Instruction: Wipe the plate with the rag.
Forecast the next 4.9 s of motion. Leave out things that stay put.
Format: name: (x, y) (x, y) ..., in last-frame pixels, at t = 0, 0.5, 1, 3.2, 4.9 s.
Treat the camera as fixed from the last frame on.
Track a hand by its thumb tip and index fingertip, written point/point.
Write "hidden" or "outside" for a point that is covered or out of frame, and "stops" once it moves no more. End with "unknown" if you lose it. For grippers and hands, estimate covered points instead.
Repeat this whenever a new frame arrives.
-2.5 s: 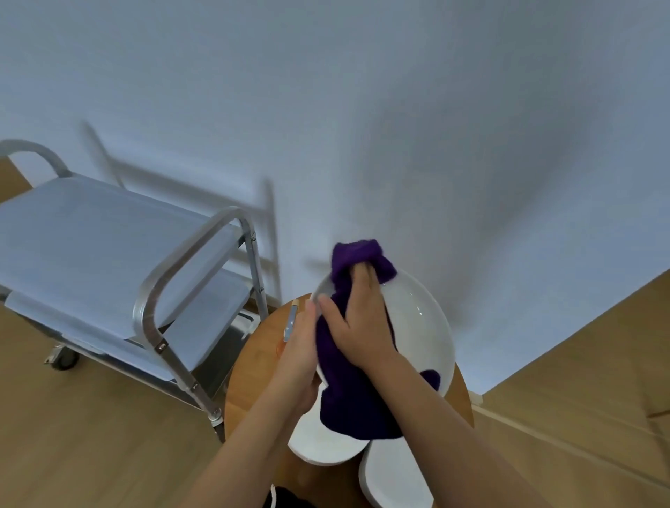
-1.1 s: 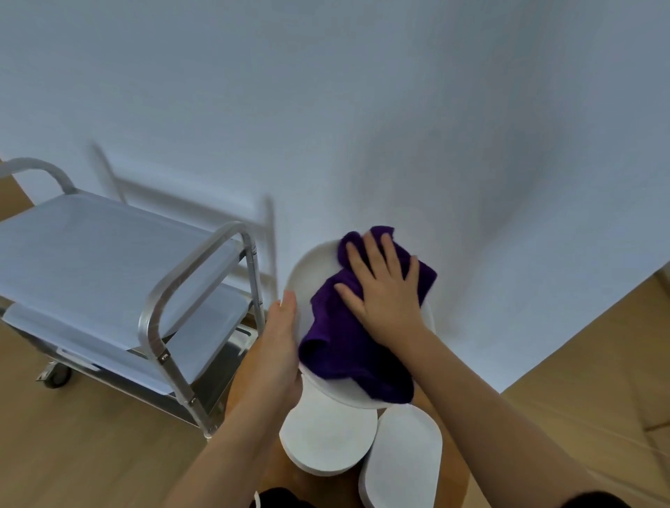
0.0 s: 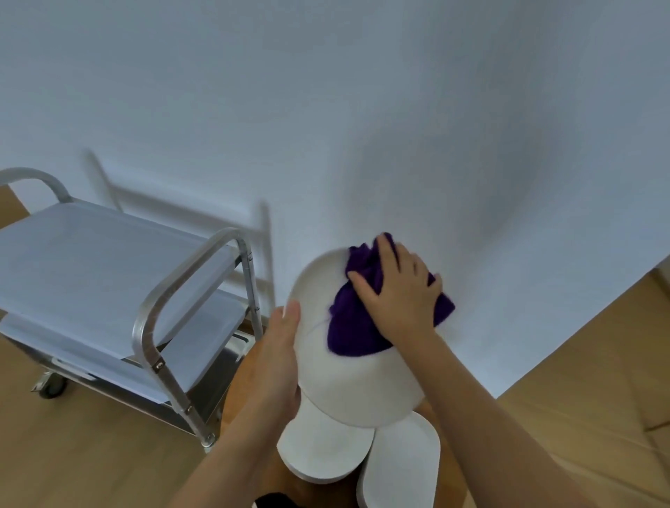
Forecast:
purple rag: (377, 302) (359, 323) (397, 313) (394, 355) (401, 367)
white round plate: (358, 337) (337, 265) (339, 302) (344, 353) (332, 322)
left hand: (293, 299)/(309, 297) (288, 269)/(287, 262) (283, 260)/(298, 267) (324, 368)/(349, 323) (283, 295)/(321, 286)
right hand: (353, 271)/(379, 238) (355, 310)/(366, 304) (386, 297)/(399, 281) (382, 321)/(376, 335) (406, 340)/(400, 338)

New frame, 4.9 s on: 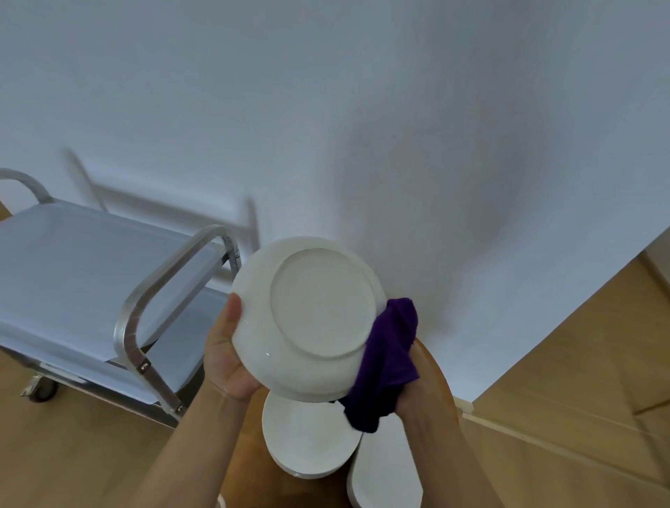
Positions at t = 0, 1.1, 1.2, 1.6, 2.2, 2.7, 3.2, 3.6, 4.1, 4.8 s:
purple rag: (384, 361) (362, 389) (357, 362) (343, 415) (370, 412) (372, 407) (382, 379) (392, 375) (406, 359) (377, 307)
white round plate: (311, 318) (344, 394) (353, 397) (326, 387) (316, 408) (309, 422) stops
white round plate: hidden (374, 342) (374, 342) (374, 342) (374, 342) (374, 342) (374, 342) (374, 343) (375, 330) (357, 324)
left hand: (259, 292)/(299, 282) (305, 358)/(312, 350) (318, 361)/(324, 353) (282, 361)/(297, 358) (277, 392)/(287, 390) (266, 419)/(249, 424) (345, 349)/(334, 343) (351, 354)/(343, 358) (341, 324)/(343, 333) (308, 294)/(342, 293)
right hand: (389, 334)/(382, 333) (358, 356)/(387, 335) (335, 346)/(369, 323) (322, 422)/(317, 396) (361, 396)/(363, 376) (365, 393)/(367, 374) (374, 362)/(379, 349) (385, 359)/(394, 345) (404, 334)/(410, 330) (356, 290)/(383, 270)

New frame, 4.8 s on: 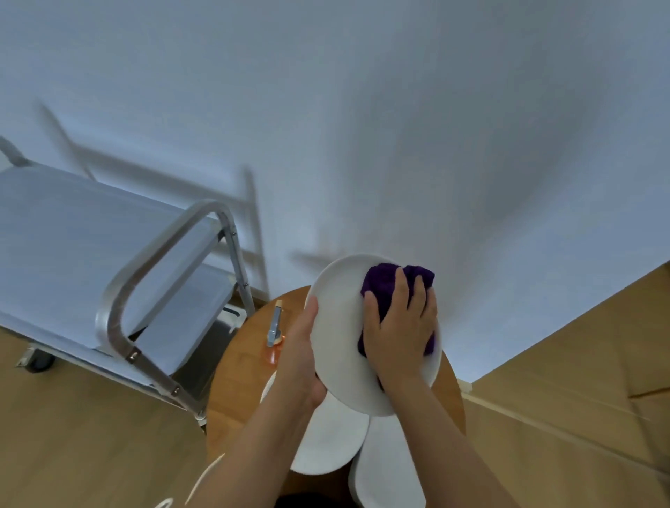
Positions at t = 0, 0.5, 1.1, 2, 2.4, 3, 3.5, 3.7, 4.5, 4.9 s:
purple rag: (394, 309) (272, 352) (318, 308) (291, 352) (364, 358) (406, 448) (401, 310) (328, 281) (405, 318) (425, 322)
white round plate: (373, 334) (305, 325) (342, 343) (332, 342) (303, 357) (319, 344) (297, 323) (307, 348) (319, 302) (346, 365)
left hand: (316, 295)/(354, 294) (239, 278)/(292, 290) (273, 291)/(311, 283) (255, 291)/(304, 299) (252, 272)/(286, 286) (255, 257)/(279, 274) (311, 321)/(274, 290) (308, 305)/(297, 305) (309, 327)/(267, 275) (298, 309)/(329, 319)
right hand: (370, 289)/(401, 266) (265, 366)/(252, 325) (293, 301)/(303, 255) (262, 371)/(253, 316) (359, 413)/(339, 359) (371, 430)/(349, 348) (386, 291)/(418, 262) (284, 306)/(300, 235) (390, 302)/(425, 262) (406, 296)/(405, 270)

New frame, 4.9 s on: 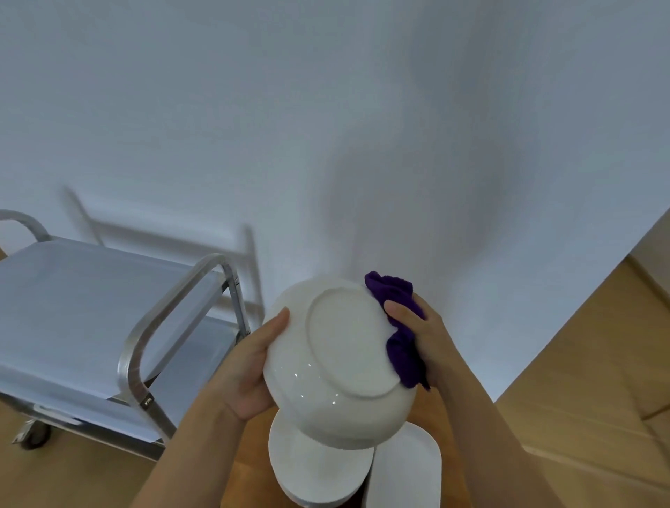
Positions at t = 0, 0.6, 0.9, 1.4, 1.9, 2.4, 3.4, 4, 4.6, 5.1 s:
purple rag: (401, 325) (372, 335) (377, 312) (344, 312) (358, 345) (355, 298) (382, 367) (379, 376) (428, 423) (399, 346)
white round plate: (340, 360) (329, 319) (348, 311) (331, 324) (294, 297) (319, 327) (333, 383) (349, 357) (362, 375) (328, 427)
left hand: (299, 311)/(324, 322) (336, 299)/(341, 313) (369, 303)/(373, 310) (323, 291)/(346, 297) (259, 282)/(283, 280) (320, 298)/(325, 307) (326, 397)/(337, 347) (359, 399)/(361, 380) (310, 354)/(307, 356) (276, 423)/(281, 427)
right hand: (382, 304)/(381, 286) (368, 331)/(379, 306) (375, 272)/(374, 254) (336, 298)/(326, 267) (355, 324)/(367, 298) (343, 303)/(341, 288) (367, 307)/(364, 298) (382, 324)/(364, 336) (409, 364)/(402, 368) (392, 315)/(394, 320)

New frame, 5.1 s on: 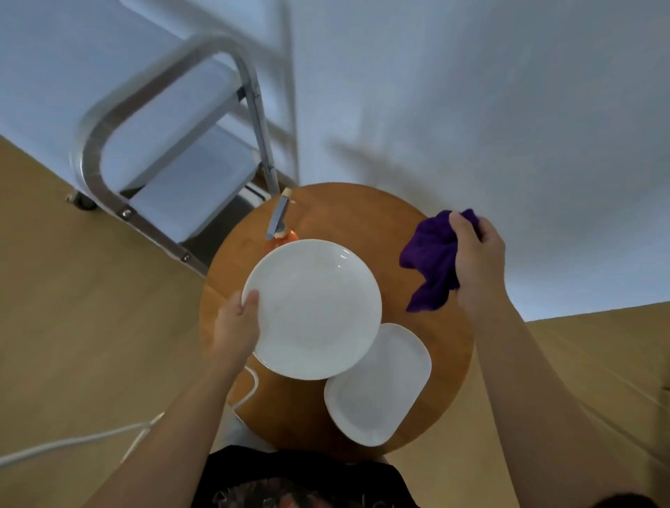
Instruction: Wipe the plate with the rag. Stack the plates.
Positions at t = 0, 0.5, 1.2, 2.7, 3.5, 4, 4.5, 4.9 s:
purple rag: (438, 257) (386, 287) stops
white round plate: (312, 309) (311, 314) (303, 315) (286, 322) (272, 324) stops
stack of white round plates: (304, 322) (304, 322) (304, 322) (291, 328) (279, 330) stops
left hand: (251, 286)/(260, 291) (255, 299)/(258, 300) (247, 308)/(244, 324) (259, 269)/(273, 275) (214, 295)/(236, 295) (223, 293)/(239, 291) (235, 279)/(249, 278) (232, 279)/(249, 279)
right hand: (448, 212)/(448, 220) (376, 267)/(387, 256) (342, 304)/(359, 284) (345, 293)/(333, 307) (308, 272)/(311, 284) (320, 274)/(312, 286) (333, 318)/(316, 314) (330, 328)/(315, 323)

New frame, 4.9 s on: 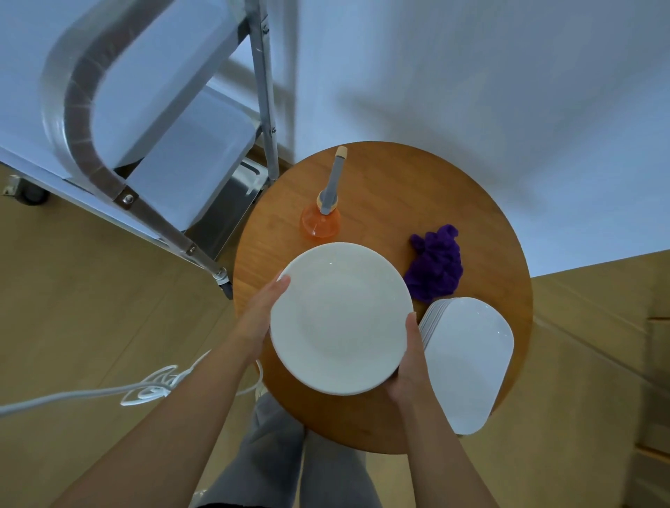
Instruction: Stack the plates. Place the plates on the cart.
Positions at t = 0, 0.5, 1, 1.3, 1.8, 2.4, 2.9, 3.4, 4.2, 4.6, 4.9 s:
white round plate: (341, 317) (341, 325) (288, 369) (59, 411) outside outside outside outside outside outside outside
stack of white round plates: (341, 322) (340, 326) (296, 354) (122, 386) outside outside outside outside outside outside outside
left hand: (292, 271)/(299, 268) (278, 278)/(293, 275) (167, 318)/(223, 310) outside unknown
right hand: (406, 312)/(380, 308) (416, 314)/(390, 309) (394, 313)/(357, 319) (256, 280)/(195, 302) outside outside outside outside outside outside outside

